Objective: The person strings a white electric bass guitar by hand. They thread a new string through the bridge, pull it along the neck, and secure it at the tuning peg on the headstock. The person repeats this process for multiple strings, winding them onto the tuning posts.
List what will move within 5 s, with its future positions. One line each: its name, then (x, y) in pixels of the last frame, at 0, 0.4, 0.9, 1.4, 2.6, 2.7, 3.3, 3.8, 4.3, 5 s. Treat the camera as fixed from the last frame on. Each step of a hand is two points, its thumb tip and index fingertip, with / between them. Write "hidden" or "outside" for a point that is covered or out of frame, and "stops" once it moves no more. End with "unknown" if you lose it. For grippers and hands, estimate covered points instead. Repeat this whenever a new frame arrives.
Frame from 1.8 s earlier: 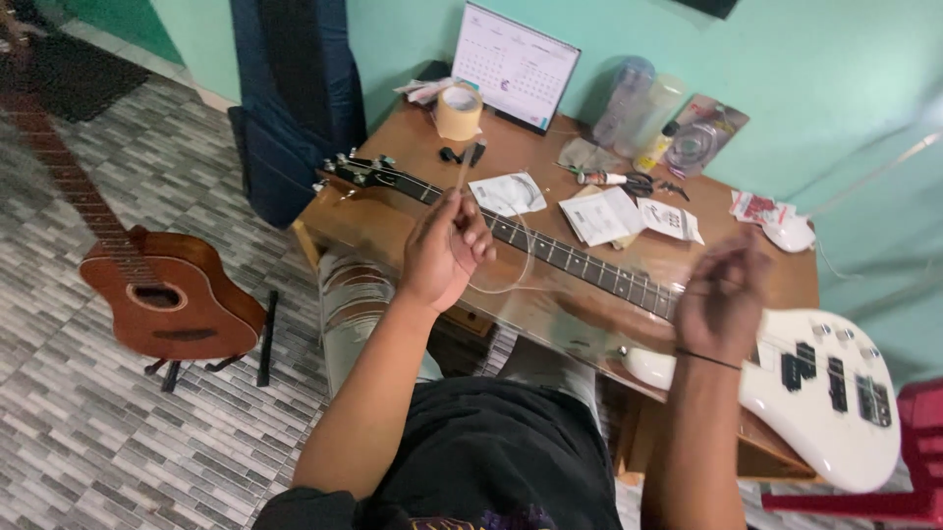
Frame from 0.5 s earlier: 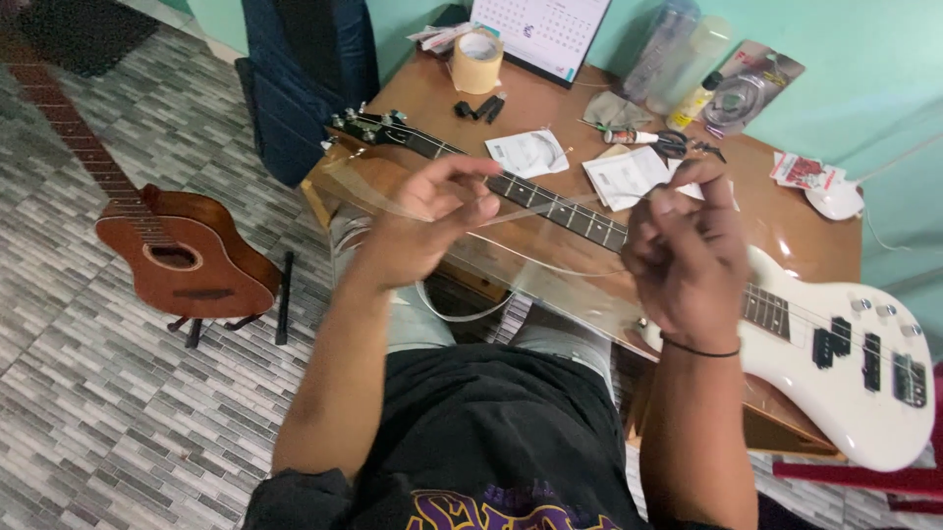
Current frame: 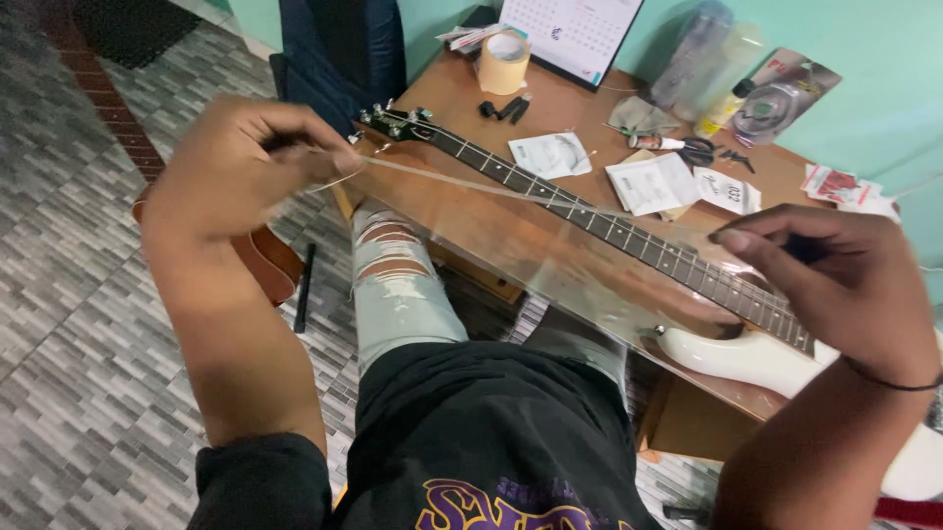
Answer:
silver bass string: (494, 190) (606, 207) (758, 312) outside (781, 241) (769, 242) (748, 211) (655, 179) (570, 163) (588, 195)
left hand: (359, 164)/(352, 164) (414, 127)/(398, 136) (753, 279)/(759, 200) outside/(922, 369) (758, 196)/(709, 204) (755, 196)/(708, 203) (762, 204)/(730, 205) (581, 162)/(591, 122) (441, 114)/(436, 122) (396, 121)/(395, 119)
right hand: (731, 237)/(724, 241) (846, 293)/(839, 299) (936, 423)/(936, 426) outside outside outside (761, 206)/(749, 203) (719, 207)/(721, 215) (676, 211)/(680, 214) (656, 221)/(657, 220)

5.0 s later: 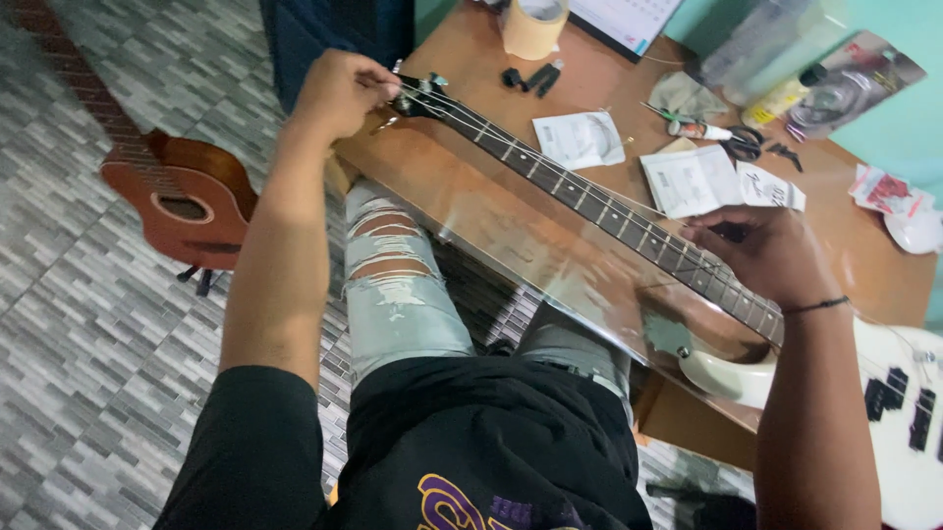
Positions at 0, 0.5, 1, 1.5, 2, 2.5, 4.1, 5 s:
silver bass string: (619, 196) (641, 206) (647, 203) (648, 209) (651, 216) (653, 201) outside outside
left hand: (399, 88)/(398, 85) (397, 89)/(398, 95) (393, 90)/(390, 89) (386, 102)/(378, 83) (402, 92)/(401, 67) (640, 196)/(638, 201) outside outside
right hand: (693, 232)/(693, 230) (707, 233)/(701, 237) (730, 241)/(736, 244) (730, 246)/(732, 250) (726, 238)/(724, 241) (671, 203)/(670, 196) outside outside

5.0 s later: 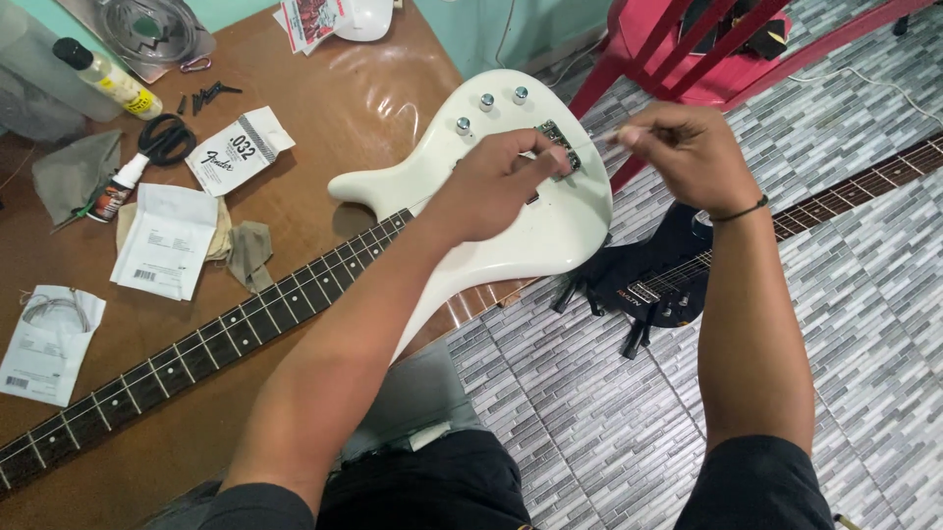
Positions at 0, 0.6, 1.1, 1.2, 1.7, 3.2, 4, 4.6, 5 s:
silver bass string: (597, 138) (571, 143) (547, 157) (548, 153) (555, 161) (585, 153) stops
left hand: (555, 154)/(563, 175) (536, 166)/(549, 143) (540, 178)/(539, 129) (544, 174)/(537, 128) (550, 174)/(535, 128) (547, 177)/(553, 138) (548, 178)/(552, 139) (558, 179)/(561, 151) (557, 179)/(560, 153)
right hand: (613, 134)/(609, 133) (595, 129)/(595, 135) (556, 149)/(551, 144) (558, 143)/(552, 138) (557, 166)/(561, 160) (597, 159)/(606, 140) (596, 159)/(606, 141) (593, 160)/(604, 140) (590, 160)/(598, 142)

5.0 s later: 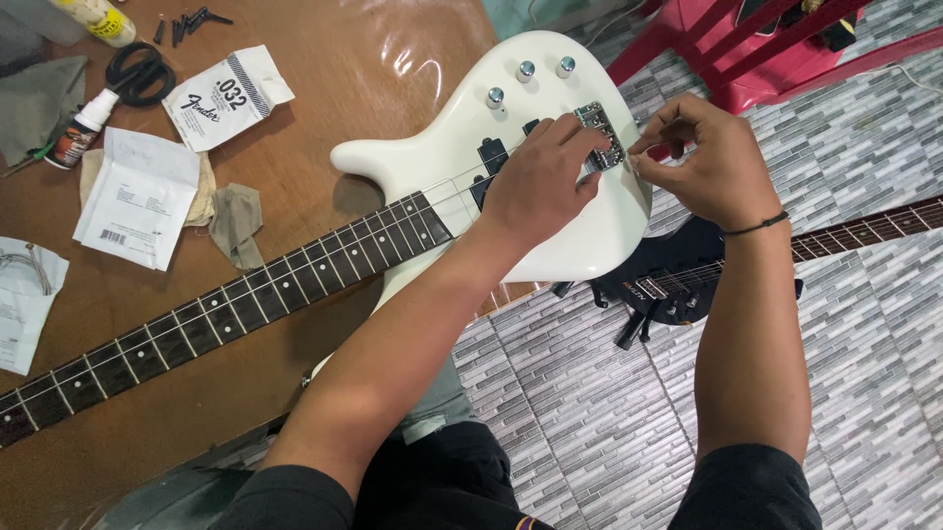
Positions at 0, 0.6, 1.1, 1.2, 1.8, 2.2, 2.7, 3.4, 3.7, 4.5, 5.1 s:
silver bass string: (625, 156) (625, 153) (637, 133) (636, 131) (653, 138) (638, 132) (638, 131) (633, 144) (629, 147) (642, 151) (641, 98)
left hand: (594, 175)/(603, 146) (614, 165)/(605, 150) (615, 161)/(616, 139) (616, 160)/(612, 146) (612, 154)/(597, 153) (613, 153)/(599, 154) (615, 147)/(605, 160) (610, 162)/(605, 150) (609, 165)/(608, 153) (615, 152)/(608, 163) (596, 150)/(604, 159)
right hand: (636, 159)/(651, 141) (633, 146)/(649, 123) (631, 142)/(648, 128) (631, 143)/(652, 131) (632, 148)/(635, 135) (632, 139)/(635, 137) (627, 141)/(630, 135) (633, 171)/(643, 140) (632, 164)/(649, 146) (638, 149)/(666, 128) (638, 104)/(674, 78)

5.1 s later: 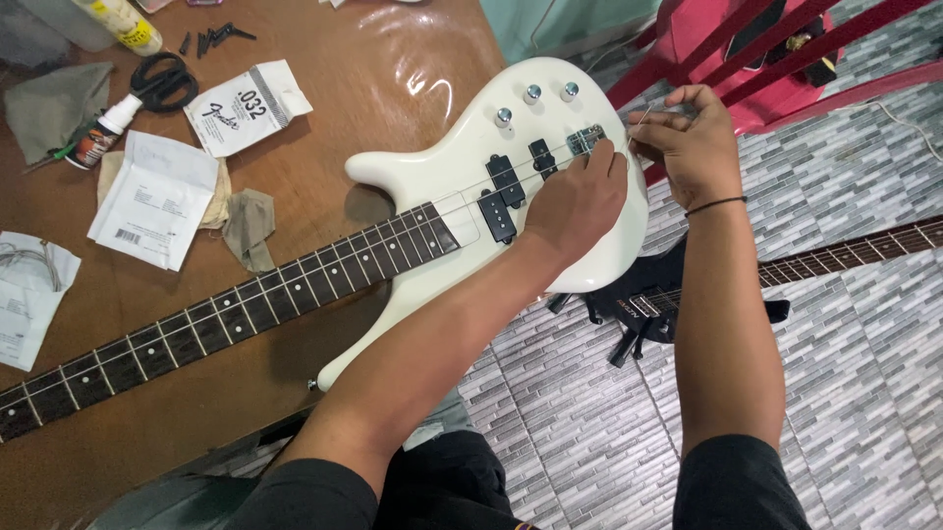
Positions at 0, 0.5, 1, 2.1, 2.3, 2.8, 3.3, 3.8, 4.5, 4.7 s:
silver bass string: (639, 124) (650, 145) (638, 111) (636, 141) (629, 141) (632, 151) (635, 153) (640, 150) (630, 114) (637, 109)
left hand: (597, 170)/(604, 179) (607, 169)/(608, 180) (616, 169)/(605, 177) (624, 178)/(625, 167) (625, 176)/(619, 170) (614, 173)/(604, 180) (627, 182)/(603, 171) (622, 184)/(614, 169) (614, 177)/(611, 174) (616, 171)/(611, 174)
right hand: (637, 130)/(670, 107) (635, 165)/(656, 139) (636, 148)/(667, 137) (631, 153)/(660, 160) (625, 154)/(657, 156) (628, 154)/(663, 144) (622, 160)/(650, 153) (621, 160)/(629, 142) (622, 148)/(628, 154) (637, 141)/(638, 141)

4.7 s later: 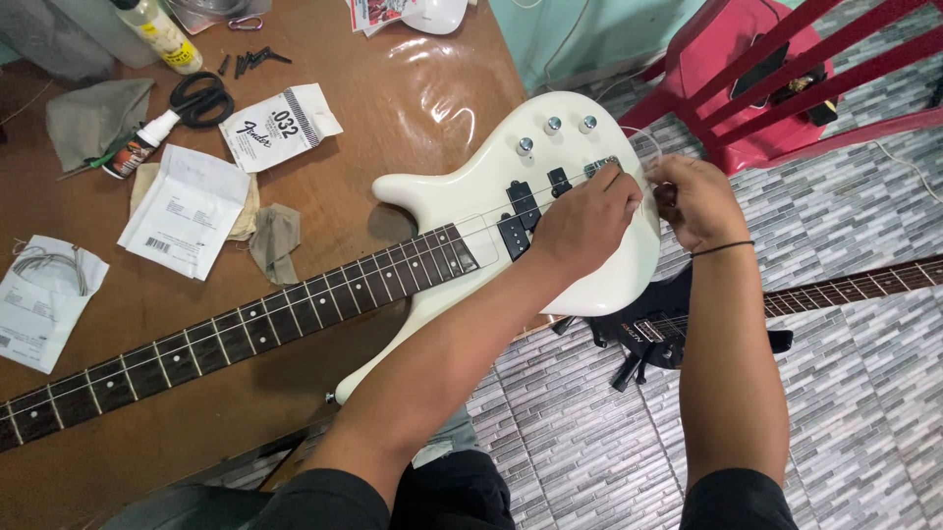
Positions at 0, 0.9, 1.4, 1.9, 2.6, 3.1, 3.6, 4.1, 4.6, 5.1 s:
silver bass string: (653, 143) (635, 215) (579, 234) (411, 288) (138, 372) (53, 451) (2, 445) outside outside outside
left hand: (632, 201)/(627, 203) (567, 174)/(562, 166) (417, 279)/(408, 265) (190, 364)/(186, 364) outside outside outside outside outside outside
right hand: (650, 172)/(651, 172) (661, 173)/(671, 168) (647, 189)/(677, 164) (510, 250)/(502, 243) (150, 397)/(155, 378) outside outside outside outside outside

